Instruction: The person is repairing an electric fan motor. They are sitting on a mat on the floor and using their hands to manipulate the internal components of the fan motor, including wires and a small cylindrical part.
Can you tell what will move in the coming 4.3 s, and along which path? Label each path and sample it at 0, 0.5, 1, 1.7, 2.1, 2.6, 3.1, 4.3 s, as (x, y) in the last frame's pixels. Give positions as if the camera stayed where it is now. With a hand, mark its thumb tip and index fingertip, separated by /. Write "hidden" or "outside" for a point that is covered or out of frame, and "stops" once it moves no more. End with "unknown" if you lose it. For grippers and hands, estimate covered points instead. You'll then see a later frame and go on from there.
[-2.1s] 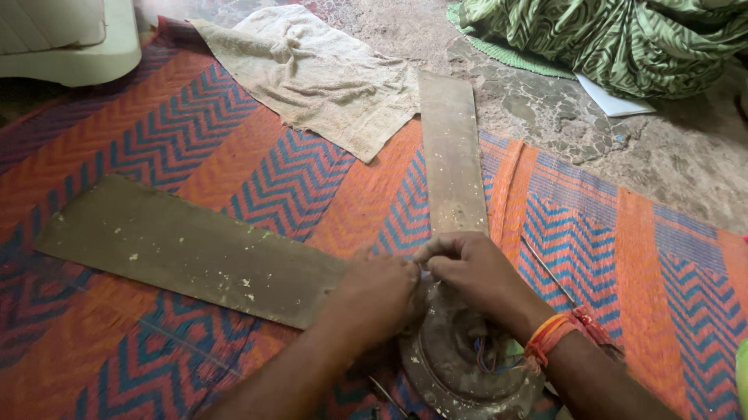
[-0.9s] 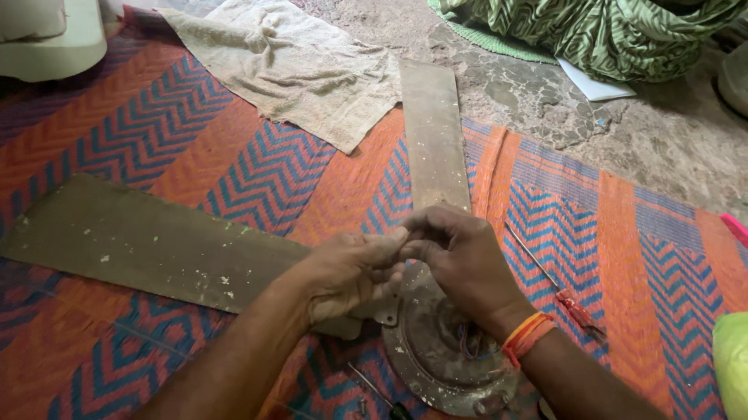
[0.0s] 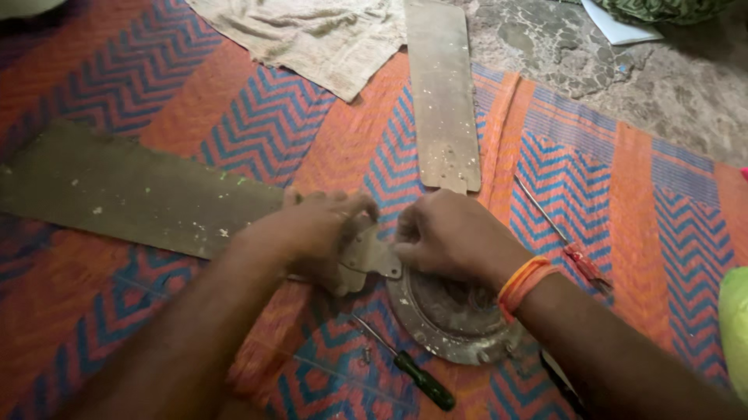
olive-brown metal fan blade: (164, 201) (172, 200) (158, 206) (145, 212) (142, 208) (152, 178) (141, 188) (136, 207)
left hand: (335, 300)/(375, 219) (335, 310)/(384, 235) (336, 311)/(381, 239) (339, 296)/(378, 216) (343, 288)/(386, 218) (348, 277)/(390, 228) (327, 298)/(386, 234) (352, 274)/(376, 246)
right hand: (396, 247)/(408, 239) (411, 256)/(412, 250) (404, 248)/(405, 241) (401, 233)/(410, 225) (398, 221)/(408, 218) (392, 238)/(399, 229) (394, 247)/(407, 247) (400, 248)/(411, 234)

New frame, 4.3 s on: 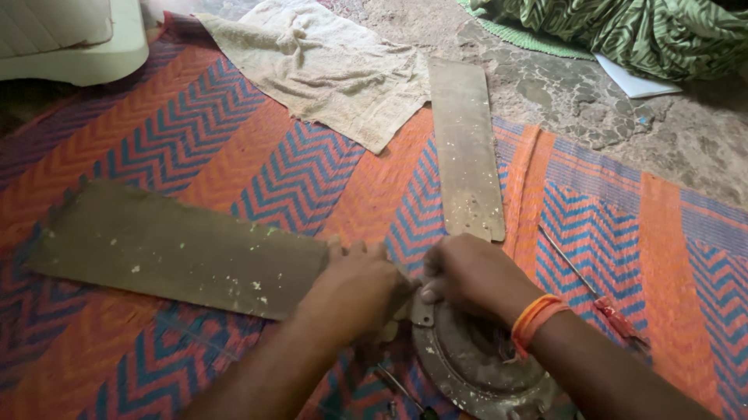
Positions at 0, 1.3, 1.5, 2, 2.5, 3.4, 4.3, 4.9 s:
olive-brown metal fan blade: (193, 254) (214, 238) (214, 231) (213, 231) (217, 225) (215, 229) stops
left hand: (381, 320)/(404, 293) (388, 302)/(400, 278) (375, 321)/(413, 281) (380, 317)/(422, 276) (378, 314)/(395, 281) (362, 342)/(398, 286) (377, 317)/(397, 293) (384, 318)/(396, 284)
right hand: (428, 296)/(439, 283) (424, 290)/(429, 290) (435, 283)/(434, 276) (439, 278)/(434, 275) (431, 288)/(427, 277) (431, 290)/(426, 280) (426, 291)/(435, 292) (432, 286)/(424, 284)

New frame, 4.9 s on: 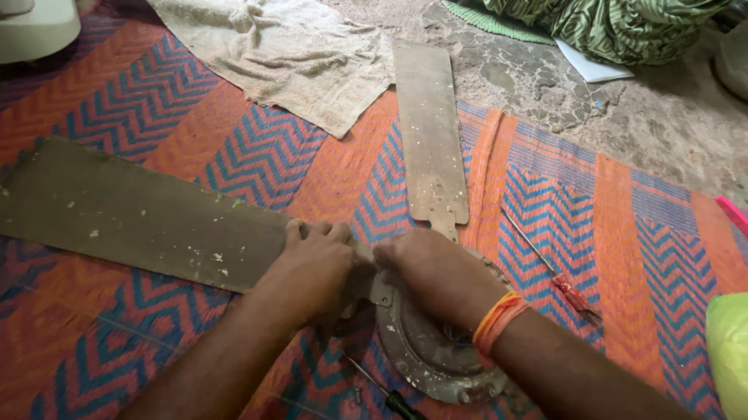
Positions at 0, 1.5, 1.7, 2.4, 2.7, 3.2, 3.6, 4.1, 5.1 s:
olive-brown metal fan blade: (158, 222) (177, 225) (174, 225) (167, 227) (167, 227) (167, 227) (169, 227) (191, 234) (191, 234)
left hand: (346, 302)/(358, 268) (342, 303)/(361, 271) (345, 301)/(371, 265) (340, 307)/(371, 267) (339, 308)/(366, 272) (343, 310)/(383, 255) (345, 337)/(380, 258) (360, 329)/(360, 312) (386, 393)/(381, 385)
right hand: (392, 267)/(385, 266) (389, 274)/(388, 261) (386, 273)/(392, 264) (382, 270)/(394, 266) (385, 272)/(392, 263) (395, 272)/(396, 263) (394, 276)/(396, 261) (383, 269)/(392, 260) (391, 275)/(402, 266)

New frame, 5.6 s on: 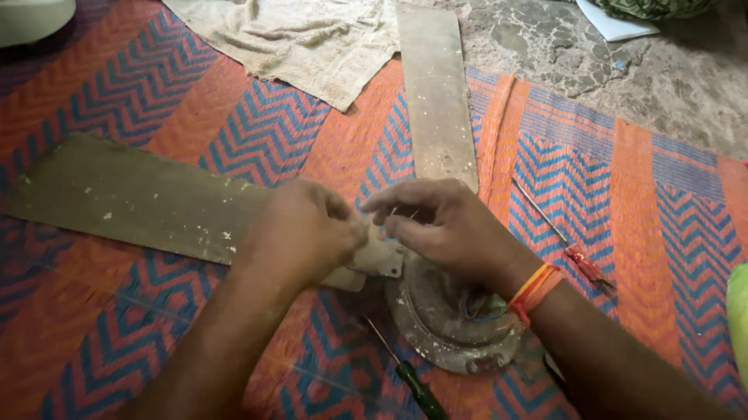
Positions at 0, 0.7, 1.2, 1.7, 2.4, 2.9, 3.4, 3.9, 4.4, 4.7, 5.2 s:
olive-brown metal fan blade: (187, 212) (187, 212) (187, 212) (187, 212) (187, 212) (187, 212) (187, 212) (187, 212) (191, 198) stops
left hand: (364, 233)/(356, 237) (414, 227)/(411, 236) (405, 205)/(407, 212) (404, 211)/(406, 212) (414, 218)/(420, 219) (421, 235)/(419, 226) (398, 244)/(397, 238) (382, 274)/(382, 271) (373, 249)/(368, 257) (375, 239)/(374, 245) (389, 257)/(388, 259)
right hand: (387, 224)/(365, 212) (439, 230)/(433, 217) (431, 226)/(431, 217) (424, 226)/(425, 223) (422, 223)/(424, 221) (435, 223)/(432, 220) (420, 243)/(412, 217) (423, 251)/(411, 228) (443, 221)/(431, 202) (446, 223)/(431, 201) (442, 230)/(430, 206)

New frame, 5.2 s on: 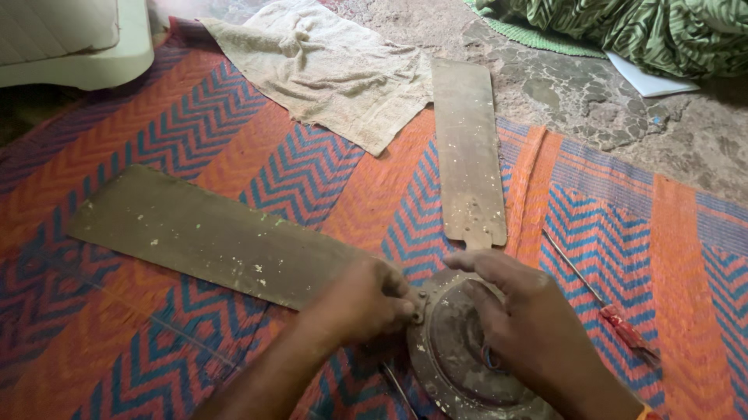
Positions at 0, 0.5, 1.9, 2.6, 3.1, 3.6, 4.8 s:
olive-brown metal fan blade: (231, 245) (235, 237) (245, 253) (236, 251) (237, 251) (231, 250) (232, 228)
left hand: (414, 307)/(412, 308) (424, 311)/(416, 305) (417, 319)/(416, 311) (412, 312)/(407, 284) (407, 309)/(403, 295) (422, 312)/(408, 298) (391, 308)/(424, 277)
right hand: (467, 286)/(455, 260) (459, 304)/(440, 278) (436, 301)/(422, 282) (427, 326)/(425, 308) (424, 327)/(430, 312) (428, 325)/(423, 313) (433, 323)/(417, 322)

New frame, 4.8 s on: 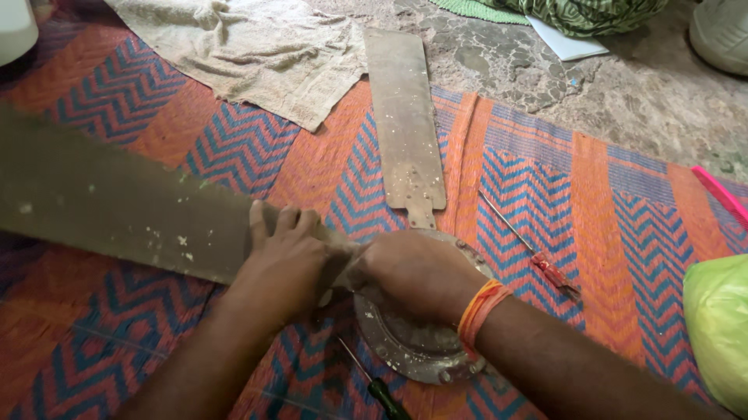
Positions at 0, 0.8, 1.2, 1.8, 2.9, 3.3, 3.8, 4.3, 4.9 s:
olive-brown metal fan blade: (134, 210) (125, 226) (125, 224) (129, 226) (127, 228) (130, 231) (127, 232) (141, 213) (108, 260)
left hand: (331, 278)/(362, 244) (320, 286)/(355, 246) (317, 288)/(345, 253) (325, 283)/(339, 253) (321, 283)/(356, 245) (322, 289)/(351, 249) (322, 282)/(359, 243) (328, 271)/(356, 243) (324, 288)/(349, 248)
right hand: (371, 287)/(357, 287) (367, 289)/(373, 281) (364, 285)/(367, 276) (358, 282)/(348, 260) (356, 285)/(372, 280) (357, 285)/(372, 276) (361, 300)/(373, 289) (368, 291)/(369, 280) (362, 281)/(374, 267)

